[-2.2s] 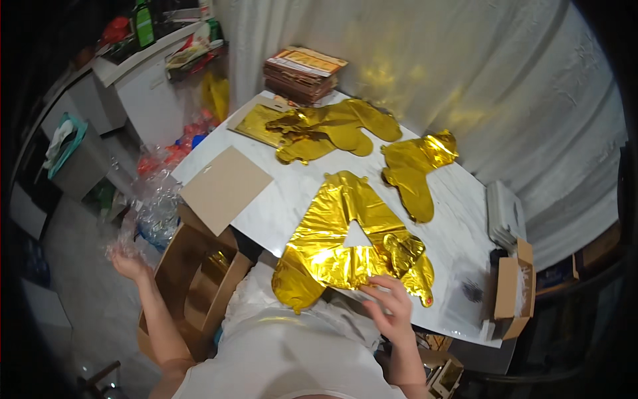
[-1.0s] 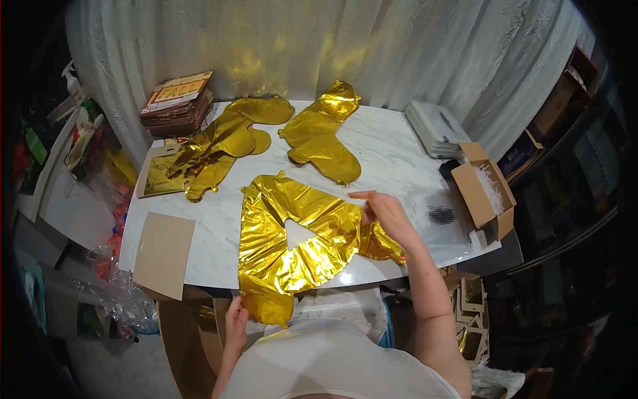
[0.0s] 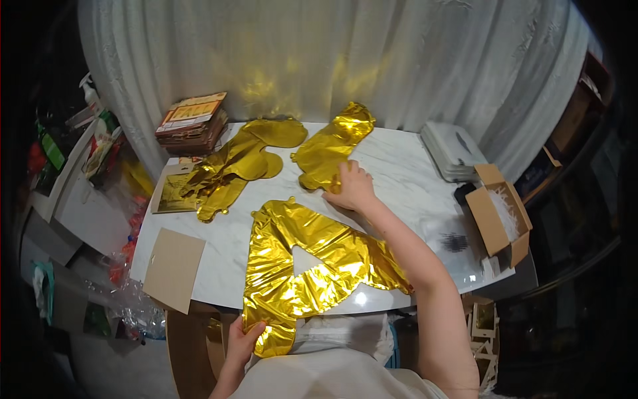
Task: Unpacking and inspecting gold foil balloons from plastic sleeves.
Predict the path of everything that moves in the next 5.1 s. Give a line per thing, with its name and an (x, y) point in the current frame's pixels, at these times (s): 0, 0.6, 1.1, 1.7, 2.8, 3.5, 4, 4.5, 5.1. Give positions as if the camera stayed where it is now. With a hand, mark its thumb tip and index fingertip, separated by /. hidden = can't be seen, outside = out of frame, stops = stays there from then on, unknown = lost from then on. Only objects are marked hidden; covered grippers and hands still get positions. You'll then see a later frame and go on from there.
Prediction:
gold foil letter A balloon stack: (304, 267) (305, 263) (301, 260) (297, 253) (297, 253) (297, 253) (297, 253) (300, 250) (304, 260)
gold foil letter L balloon stack: (329, 150) (330, 151) (329, 150) (328, 147) (327, 152) (327, 150) (326, 150) (312, 148) (328, 136)
left hand: (263, 323)/(261, 312) (264, 321)/(265, 311) (258, 310)/(258, 297) (228, 256)/(219, 243) (230, 194)/(224, 187) (226, 190)/(217, 177) (258, 191)/(256, 179) (262, 194)/(258, 180) (266, 213)/(260, 204)
right hand: (326, 198)/(341, 168) (328, 194)/(345, 171) (315, 188)/(333, 172) (311, 181)/(334, 163) (258, 175)/(261, 161) (328, 164)/(341, 155) (318, 200)/(348, 157) (303, 192)/(330, 153) outside

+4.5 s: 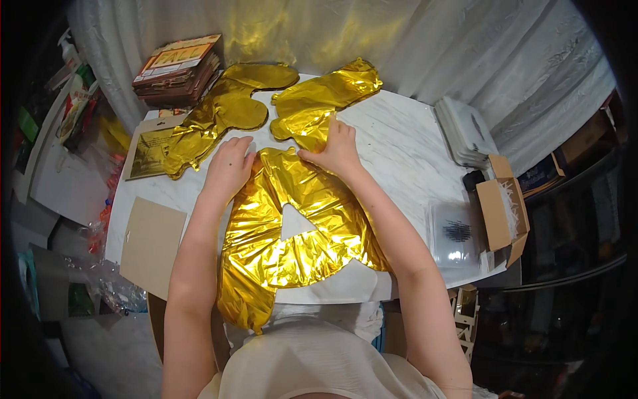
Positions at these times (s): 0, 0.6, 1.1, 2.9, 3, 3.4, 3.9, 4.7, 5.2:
gold foil letter A balloon stack: (294, 225) (297, 235) (308, 246) (317, 166) stops
gold foil letter L balloon stack: (314, 106) (339, 92) stops
left hand: (253, 156)/(249, 139) (256, 178)/(249, 167) (263, 186)/(252, 173) (338, 241)/(340, 232) (339, 241)/(340, 232) (340, 228)/(333, 224) (344, 228)/(339, 225) (341, 217)/(341, 214) (345, 233)/(339, 220)

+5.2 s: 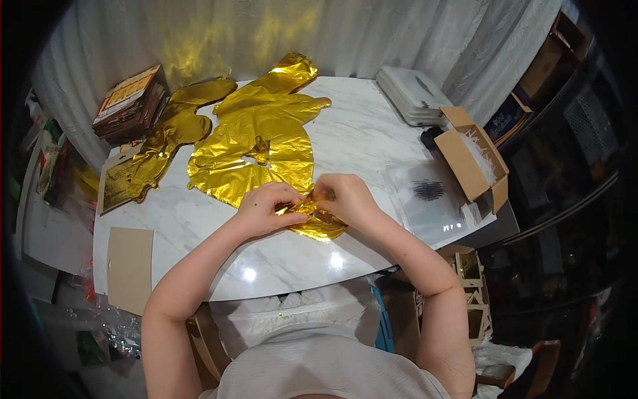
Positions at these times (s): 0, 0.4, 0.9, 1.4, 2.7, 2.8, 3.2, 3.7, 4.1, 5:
left hand: (304, 216)/(296, 205) (297, 204)/(293, 200) (301, 212)/(294, 188) (287, 198)/(291, 182) (293, 206)/(294, 198) (292, 202)/(294, 192) (279, 206)/(300, 200) (280, 206)/(303, 200) (294, 210)/(294, 205) (289, 194)/(292, 192)
right hand: (322, 204)/(320, 195) (330, 220)/(324, 211) (312, 204)/(324, 205) (315, 203)/(315, 191) (318, 213)/(317, 190) (327, 224)/(318, 204) (327, 230)/(325, 213) (339, 221)/(333, 213) (318, 206)/(330, 195) (347, 220)/(341, 211)

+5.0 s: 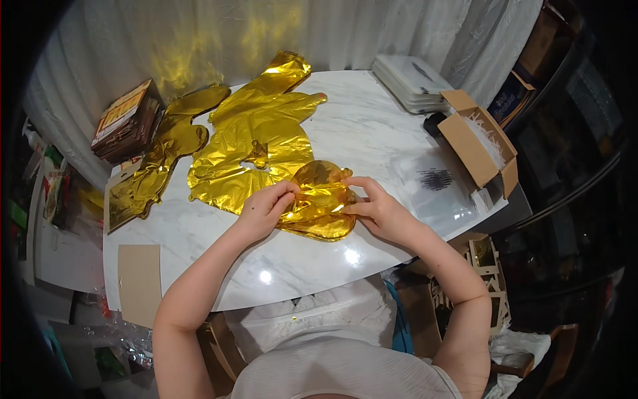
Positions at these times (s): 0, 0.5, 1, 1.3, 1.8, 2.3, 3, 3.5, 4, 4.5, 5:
left hand: (292, 196)/(295, 193) (303, 219)/(294, 194) (295, 200)/(293, 193) (288, 197)/(290, 198) (301, 209)/(302, 190) (298, 197)/(299, 188) (303, 207)/(288, 201) (304, 210)/(292, 201) (308, 220)/(294, 200) (299, 203)/(291, 197) (291, 191)/(292, 183)
right hand: (354, 217)/(346, 208) (338, 194)/(340, 190) (342, 204)/(344, 188) (331, 223)/(330, 207) (321, 201)/(316, 193) (313, 220)/(326, 213) (326, 223)/(309, 208) (338, 218)/(328, 206) (335, 209)/(326, 192) (356, 218)/(353, 202) (335, 239)/(330, 221)

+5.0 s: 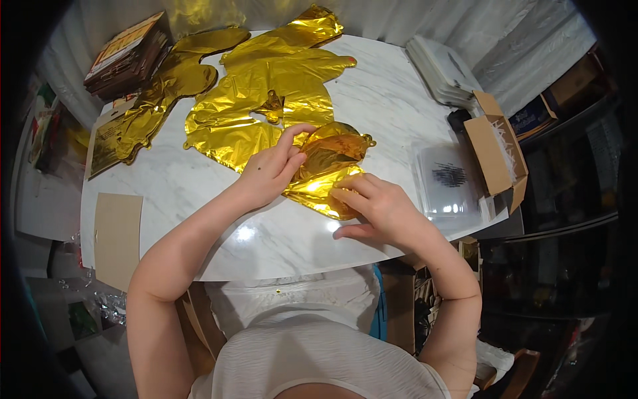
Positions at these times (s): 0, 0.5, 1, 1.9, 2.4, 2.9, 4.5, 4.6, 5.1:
left hand: (303, 156)/(305, 146) (310, 180)/(309, 174) (312, 173)/(304, 170) (315, 180)/(303, 166) (316, 190)/(299, 170) (314, 180)/(303, 172) (319, 204)/(307, 173) (317, 206)/(306, 176) (311, 168)/(297, 171)
right hand: (343, 217)/(341, 197) (342, 182)/(353, 178) (347, 209)/(355, 187) (330, 187)/(348, 178) (341, 180)/(343, 173) (346, 179)/(338, 170) (353, 204)/(352, 191) (345, 184)/(353, 176) (350, 185)/(347, 167)

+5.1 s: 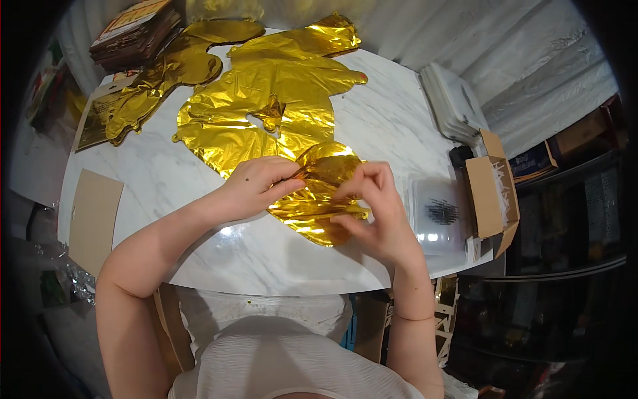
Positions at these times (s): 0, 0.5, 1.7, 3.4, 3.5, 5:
left hand: (300, 185)/(285, 186) (292, 189)/(305, 183) (302, 199)/(284, 186) (290, 179)/(306, 169) (288, 181)/(305, 175) (290, 215)/(290, 199)
right hand: (338, 212)/(338, 193) (335, 233)/(332, 218) (335, 185)/(338, 175) (343, 238)/(333, 219) (343, 239)/(333, 219) (338, 208)/(335, 200)

